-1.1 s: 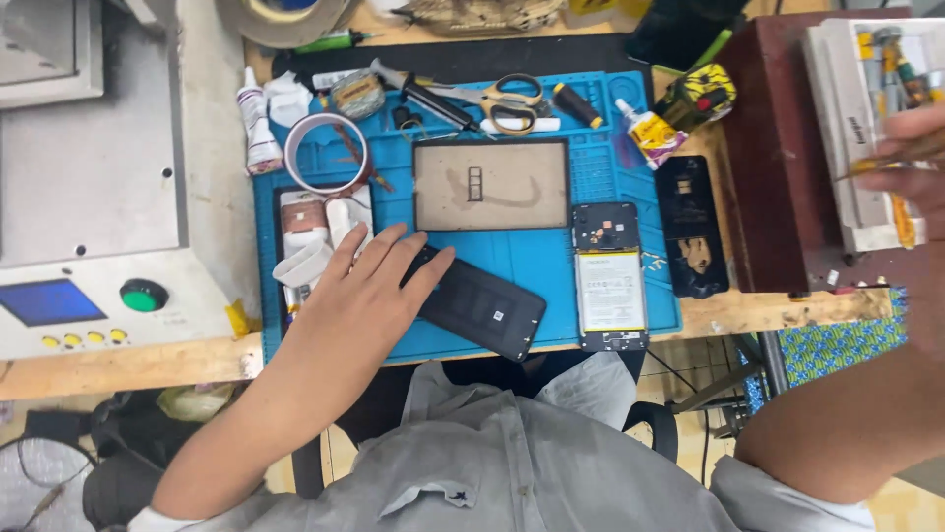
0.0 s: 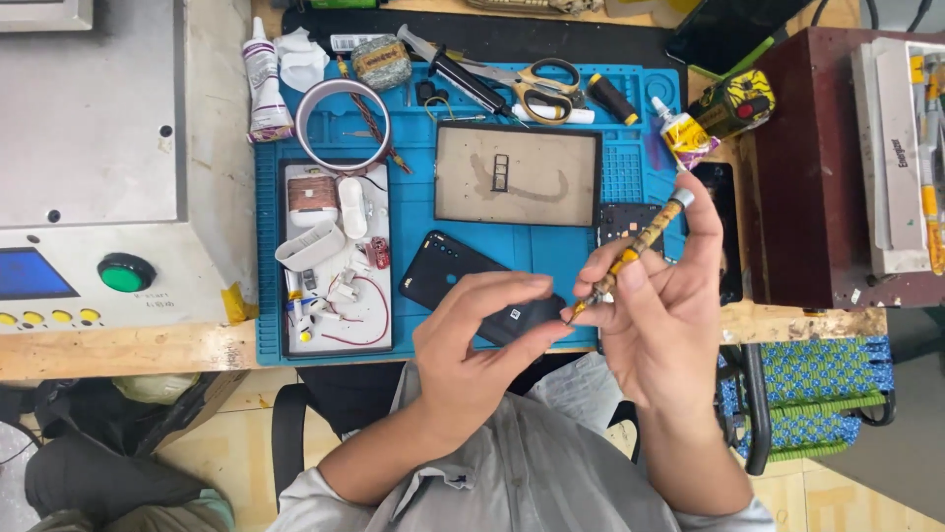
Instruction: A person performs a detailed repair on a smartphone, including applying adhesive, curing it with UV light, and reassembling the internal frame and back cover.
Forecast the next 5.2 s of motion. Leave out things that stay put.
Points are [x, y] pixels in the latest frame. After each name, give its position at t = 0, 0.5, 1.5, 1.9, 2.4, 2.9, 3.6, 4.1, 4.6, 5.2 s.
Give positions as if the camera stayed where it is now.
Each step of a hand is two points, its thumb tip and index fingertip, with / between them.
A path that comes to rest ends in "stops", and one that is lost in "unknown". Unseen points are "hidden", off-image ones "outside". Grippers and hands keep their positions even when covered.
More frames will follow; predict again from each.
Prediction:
yellow patterned precision screwdriver: [635, 248] [669, 288] [809, 232] [714, 220] [672, 225] [674, 233] [679, 239] [669, 229] [761, 275] [733, 343]
left hand: [565, 326]/[539, 293] [582, 355]/[569, 343] [647, 468]/[639, 436] [630, 465]/[636, 452] [656, 441]/[703, 438] [536, 307]/[561, 282] [470, 186]/[467, 181] [482, 192]/[484, 189] [614, 337]/[596, 330] [637, 379]/[590, 351]
right hand: [630, 265]/[683, 182] [660, 303]/[743, 233] [762, 236]/[914, 222] [683, 233]/[761, 205] [665, 247]/[712, 210] [659, 244]/[712, 226] [666, 242]/[697, 225] [652, 241]/[693, 208] [707, 278]/[836, 264] [717, 352]/[828, 320]

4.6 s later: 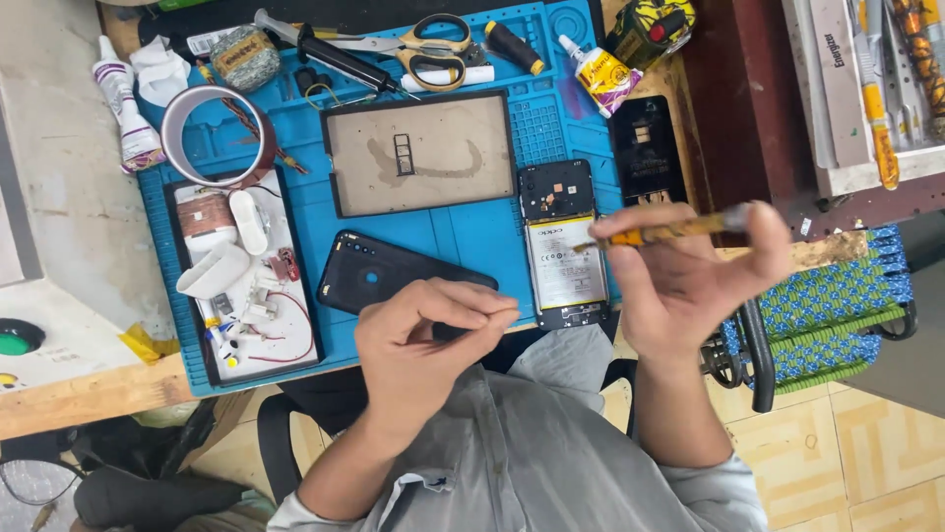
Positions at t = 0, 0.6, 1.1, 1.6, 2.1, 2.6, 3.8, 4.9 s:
yellow patterned precision screwdriver: [664, 232] [657, 306] [674, 322] [691, 317] [637, 184] [618, 189] [597, 206] [596, 215]
left hand: [515, 325]/[488, 323] [539, 369]/[475, 350] [548, 361]/[491, 336] [572, 370]/[519, 340] [550, 388]/[559, 368] [504, 359]/[509, 345] [356, 187]/[367, 188] [277, 402]/[273, 416]
right hand: [618, 241]/[732, 210] [635, 321]/[760, 265] [636, 328]/[787, 307] [654, 309]/[808, 301] [604, 193]/[676, 165] [594, 200]/[652, 174] [594, 218]/[637, 191] [594, 228]/[630, 203]

